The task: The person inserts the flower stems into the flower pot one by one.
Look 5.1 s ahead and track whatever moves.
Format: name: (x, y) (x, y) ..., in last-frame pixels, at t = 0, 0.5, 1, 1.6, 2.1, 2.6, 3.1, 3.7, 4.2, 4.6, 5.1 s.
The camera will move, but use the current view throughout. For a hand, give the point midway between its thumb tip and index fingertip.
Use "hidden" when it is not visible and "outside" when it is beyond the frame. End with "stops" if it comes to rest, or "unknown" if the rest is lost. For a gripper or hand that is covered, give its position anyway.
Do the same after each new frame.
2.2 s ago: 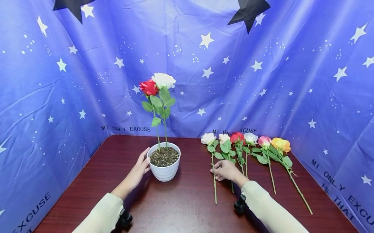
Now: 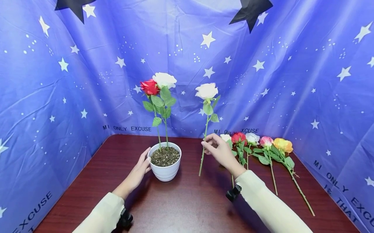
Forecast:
large white rose: (207, 117) (197, 103) (183, 92) (163, 95) (153, 101) (152, 105) (154, 109) (147, 112) (150, 111) (145, 114) (147, 114)
right hand: (206, 143) (195, 132) (182, 125) (164, 126) (157, 127) (155, 129) (156, 134) (153, 137) (154, 138) (153, 141) (154, 141)

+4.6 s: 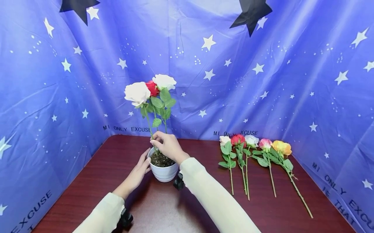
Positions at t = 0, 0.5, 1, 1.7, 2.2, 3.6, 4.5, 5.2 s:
large white rose: (146, 115) (148, 115) (148, 115) (142, 115) (141, 116) (136, 116) stops
right hand: (153, 141) (155, 142) (155, 142) (154, 143) (153, 143) (163, 143) (194, 149) (223, 158)

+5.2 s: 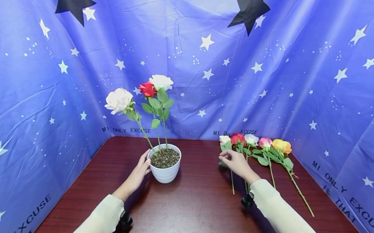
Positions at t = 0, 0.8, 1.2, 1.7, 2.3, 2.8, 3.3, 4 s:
cream-peach rose: (228, 151) (228, 151) (227, 158) (226, 157) (224, 152) (217, 137) (207, 126) (187, 111)
right hand: (223, 158) (233, 165) (229, 169) (229, 168) (226, 163) (218, 151) (207, 142) (185, 131)

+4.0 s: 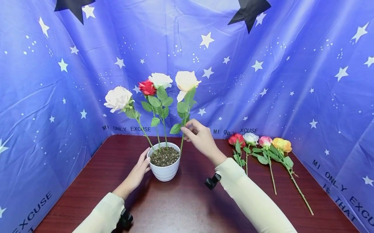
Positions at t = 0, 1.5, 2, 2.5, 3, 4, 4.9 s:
cream-peach rose: (186, 109) (159, 120) (159, 121) (160, 124) stops
right hand: (185, 129) (163, 134) (163, 136) (164, 138) (163, 141) stops

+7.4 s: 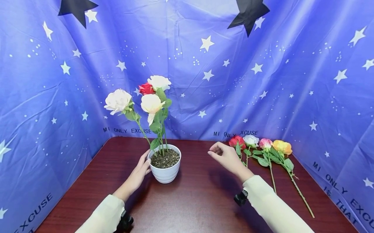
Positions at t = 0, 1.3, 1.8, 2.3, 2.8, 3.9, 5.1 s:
red rose: (240, 155) (240, 155) (238, 159) (236, 158) (233, 152) (214, 130) (188, 110)
right hand: (212, 153) (245, 168) (243, 172) (242, 172) (238, 168) (215, 151) (186, 133)

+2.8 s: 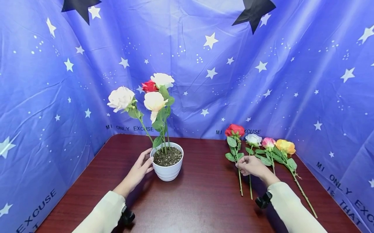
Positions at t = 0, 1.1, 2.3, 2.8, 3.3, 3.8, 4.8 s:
red rose: (237, 151) (218, 129) (192, 109) (183, 113) (178, 116) (177, 116) (176, 119)
right hand: (240, 167) (218, 149) (188, 131) (181, 131) (178, 133) (177, 134) (176, 137)

